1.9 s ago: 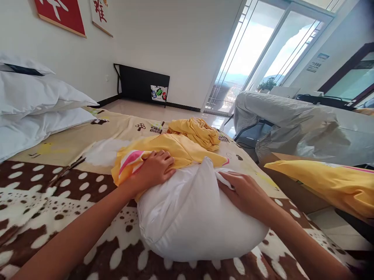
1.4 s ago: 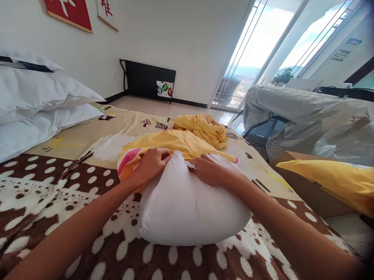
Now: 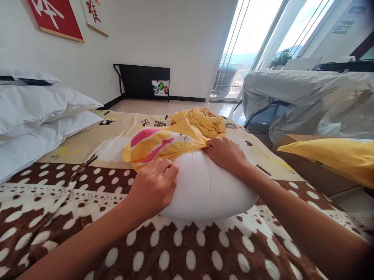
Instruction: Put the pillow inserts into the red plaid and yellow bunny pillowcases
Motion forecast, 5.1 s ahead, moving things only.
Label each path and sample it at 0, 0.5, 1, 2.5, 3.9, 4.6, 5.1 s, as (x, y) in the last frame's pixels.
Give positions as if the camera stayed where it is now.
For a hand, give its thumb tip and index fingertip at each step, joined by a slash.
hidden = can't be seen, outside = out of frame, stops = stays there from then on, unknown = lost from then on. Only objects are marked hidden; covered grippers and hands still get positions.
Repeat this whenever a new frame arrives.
white pillow insert: (206, 187) (206, 184) (211, 184) (217, 193) (249, 173) (246, 169) (268, 159)
yellow bunny pillowcase: (167, 144) (168, 139) (171, 136) (170, 153) (172, 139) (179, 126) (188, 126)
left hand: (174, 172)/(177, 170) (178, 155)/(175, 158) (204, 168)/(190, 164) (180, 187)/(189, 175) (165, 187)/(178, 175) (176, 158)/(181, 162) (222, 174)/(225, 178)
right hand: (206, 146)/(208, 152) (214, 146)/(216, 151) (220, 147)/(222, 151) (206, 184)/(204, 168) (192, 181)/(192, 162) (197, 190)/(182, 175) (205, 163)/(194, 158)

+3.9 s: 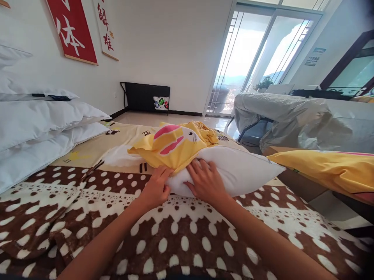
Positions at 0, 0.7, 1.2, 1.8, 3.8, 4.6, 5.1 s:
white pillow insert: (229, 171) (229, 169) (245, 163) (228, 176) (204, 207) (195, 200) (189, 196)
yellow bunny pillowcase: (172, 145) (178, 136) (184, 135) (181, 134) (202, 140) (207, 142) (202, 137)
left hand: (166, 183)/(176, 174) (174, 161)/(178, 164) (208, 170)/(210, 173) (196, 159)/(196, 163) (184, 163)/(187, 162) (188, 163)/(193, 160) (181, 158)/(181, 161)
right hand: (187, 179)/(187, 164) (192, 188)/(179, 175) (198, 166)/(189, 162) (252, 185)/(266, 166) (216, 247)/(203, 218) (217, 253)/(185, 211) (194, 177)/(202, 178)

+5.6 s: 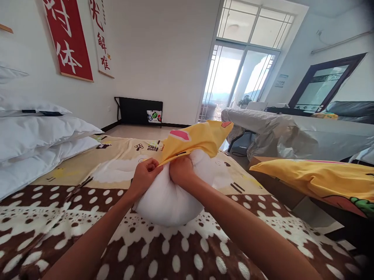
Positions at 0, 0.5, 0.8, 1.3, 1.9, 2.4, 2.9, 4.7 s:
white pillow insert: (173, 194) (163, 194) (164, 187) (165, 192) (186, 191) (194, 190) (194, 177) (193, 161)
yellow bunny pillowcase: (193, 141) (183, 138) (178, 136) (166, 145) (168, 152) (170, 158) (171, 155) (165, 148)
left hand: (163, 167)/(159, 170) (147, 174)/(149, 178) (151, 166)/(148, 170) (151, 173)/(151, 175) (171, 181)/(175, 182) (175, 197)/(185, 194) (171, 191)/(178, 186) (166, 175)/(172, 175)
right hand: (173, 168)/(172, 165) (168, 170)/(169, 162) (174, 170)/(179, 159) (165, 156)/(163, 155) (166, 233)/(166, 212) (170, 215)/(173, 197) (178, 192)/(174, 186) (165, 184)/(164, 180)

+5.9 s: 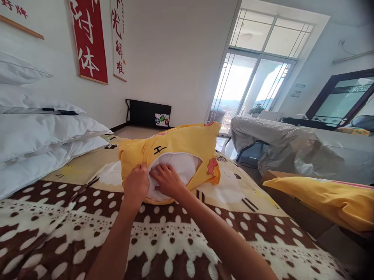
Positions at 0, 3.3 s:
yellow bunny pillowcase: (172, 152) (176, 242)
left hand: (141, 174)/(145, 170) (62, 71)/(28, 101)
right hand: (156, 187)/(152, 174) (309, 137)/(299, 142)

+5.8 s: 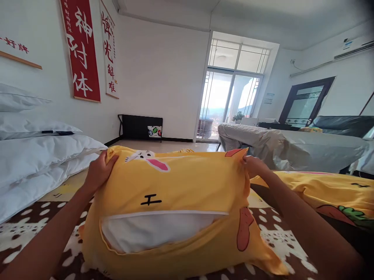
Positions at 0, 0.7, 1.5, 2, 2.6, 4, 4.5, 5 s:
white pillow insert: (158, 230) (167, 178) hidden hidden (163, 190) (143, 235) (149, 225) (164, 225)
yellow bunny pillowcase: (172, 202) (169, 206) (172, 206) (162, 212) (169, 175) (164, 187) (162, 171) (176, 194)
left hand: (116, 155)/(109, 152) (138, 178)/(125, 191) (135, 163)/(128, 169) (122, 163)/(119, 167) (136, 187)/(133, 191) unknown
right hand: (238, 157)/(239, 159) (192, 179)/(199, 186) (200, 166)/(201, 166) (201, 157)/(200, 157) (197, 187)/(199, 189) (265, 126)/(266, 132) (274, 128)/(273, 126) (256, 152)/(257, 155)

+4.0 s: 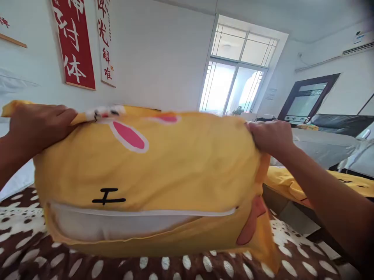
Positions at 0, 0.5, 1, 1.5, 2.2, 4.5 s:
white pillow insert: (131, 224) (138, 215) (151, 216) (161, 167) hidden (154, 184)
yellow bunny pillowcase: (155, 179) (154, 164) (165, 186) (171, 188) (168, 183) (169, 162)
right hand: (257, 119)/(259, 126) (266, 123)/(266, 121) (248, 147)/(249, 150) (185, 183)/(184, 180) (184, 156)/(188, 163) (236, 168)/(234, 171)

